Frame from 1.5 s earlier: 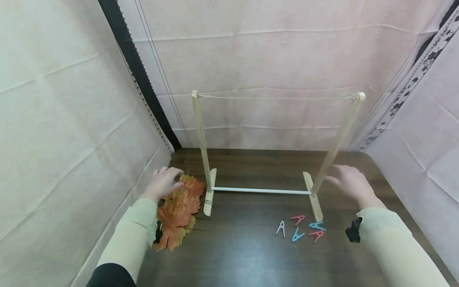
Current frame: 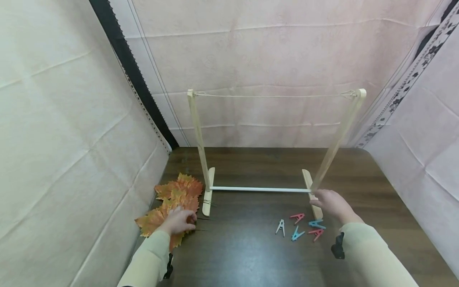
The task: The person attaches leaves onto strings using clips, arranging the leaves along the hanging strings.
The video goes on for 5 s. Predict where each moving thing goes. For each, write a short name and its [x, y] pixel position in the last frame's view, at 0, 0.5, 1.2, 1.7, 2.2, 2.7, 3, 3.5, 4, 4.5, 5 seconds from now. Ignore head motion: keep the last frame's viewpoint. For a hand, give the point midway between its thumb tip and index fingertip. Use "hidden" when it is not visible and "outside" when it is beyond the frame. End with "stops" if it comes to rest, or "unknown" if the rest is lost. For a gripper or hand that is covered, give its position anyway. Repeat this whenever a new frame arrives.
red-orange maple leaf: [160, 222] [161, 220] [161, 219] [163, 221] [161, 224] [166, 223] [170, 216] [176, 208] [188, 200] [200, 197] [207, 195]
pale blue clip: [281, 227] [281, 227] [281, 227] [281, 227] [281, 227] [277, 227] [276, 227] [272, 226] [274, 219] [272, 198] [270, 174]
left hand: [194, 225] [193, 231] [195, 226] [195, 216] [189, 208] [180, 199] [173, 191] [174, 180] [183, 175] [195, 171] [203, 171]
right hand: [308, 198] [307, 202] [299, 209] [286, 220] [279, 227] [276, 228] [275, 229] [271, 230] [272, 221] [273, 195] [266, 177]

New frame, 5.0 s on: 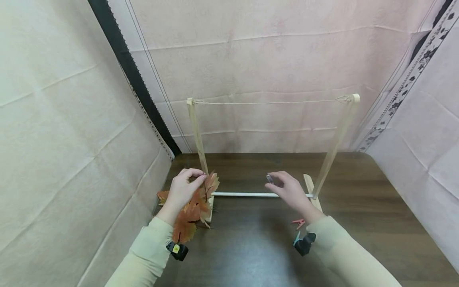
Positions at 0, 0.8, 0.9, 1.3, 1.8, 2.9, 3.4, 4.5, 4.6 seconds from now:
red-orange maple leaf: [203, 196] [214, 194] [214, 193] [216, 181] [217, 174] [224, 162] [228, 158] [232, 154] [232, 154]
pale blue clip: [270, 178] [265, 149] [264, 146] [261, 136] [256, 126] [237, 97] [226, 94] [218, 95] [218, 95]
left hand: [204, 176] [211, 168] [212, 167] [214, 157] [213, 148] [215, 131] [216, 125] [217, 118] [218, 117]
right hand: [265, 181] [260, 151] [260, 148] [257, 137] [252, 123] [233, 91] [225, 86] [217, 84] [217, 85]

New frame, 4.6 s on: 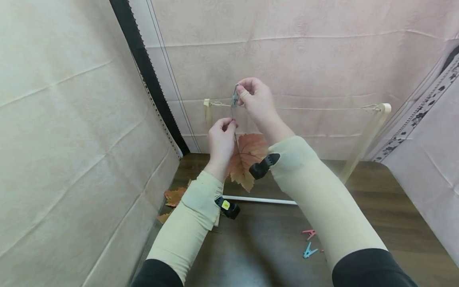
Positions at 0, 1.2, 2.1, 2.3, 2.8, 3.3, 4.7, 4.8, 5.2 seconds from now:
pale blue clip: [235, 96] [232, 107] stops
left hand: [233, 120] [231, 123] [229, 131] [229, 135] [230, 143] [225, 155] [221, 190] [219, 191] [215, 199]
right hand: [235, 86] [233, 91] [251, 107] [255, 114] [264, 137] [270, 153] [283, 187] [284, 188] [289, 194]

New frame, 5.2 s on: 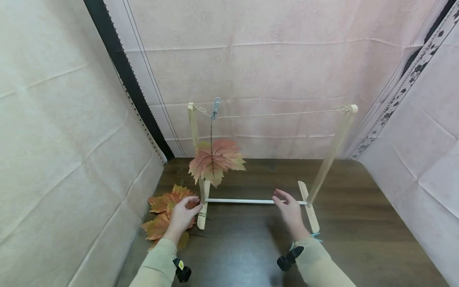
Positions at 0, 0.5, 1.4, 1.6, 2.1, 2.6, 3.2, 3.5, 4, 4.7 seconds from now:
red-orange maple leaf: [160, 226] [160, 226] [160, 226] [160, 226] [164, 225] [165, 224] [166, 224] [166, 225] [176, 227] [182, 212]
red clip: [292, 231] [292, 231] [292, 231] [292, 231] [292, 231] [292, 231] [290, 230] [287, 228] [284, 227] [282, 213]
left hand: [199, 201] [196, 213] [192, 231] [191, 234] [193, 235] [197, 224] [196, 215] [195, 210] [192, 206] [190, 195]
right hand: [272, 193] [279, 197] [285, 206] [287, 208] [291, 214] [293, 222] [289, 230] [284, 228] [281, 229] [279, 212]

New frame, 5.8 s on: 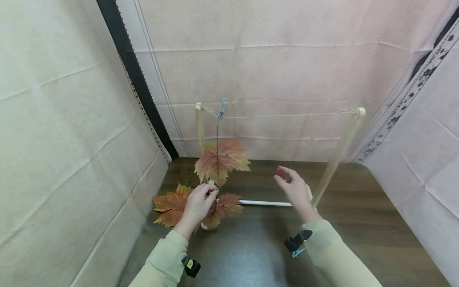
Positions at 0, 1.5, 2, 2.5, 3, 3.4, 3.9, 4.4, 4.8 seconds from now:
red-orange maple leaf: [220, 209] [239, 186] [242, 175] [246, 169] [246, 166] stops
red clip: [280, 172] [268, 144] [265, 134] [262, 123] [260, 118] [257, 111] [247, 110] [244, 112] [243, 114]
left hand: [216, 191] [234, 163] [235, 153] [238, 143] [239, 136] [240, 132] stops
right hand: [274, 172] [264, 144] [261, 134] [259, 122] [259, 111] [257, 103] [247, 100] [242, 103] [241, 105]

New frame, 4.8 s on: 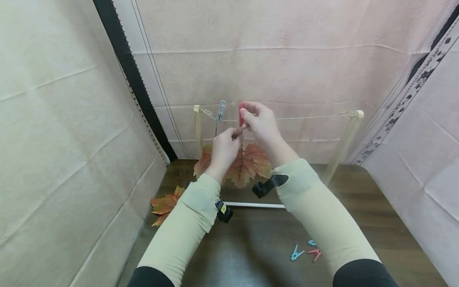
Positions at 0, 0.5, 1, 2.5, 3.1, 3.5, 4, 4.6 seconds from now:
left hand: [240, 133] [240, 138] [238, 145] [224, 169] [221, 177] [217, 185] [213, 190] [205, 197]
right hand: [239, 107] [245, 109] [252, 120] [262, 160] [266, 170] [268, 178] [275, 188] [278, 196]

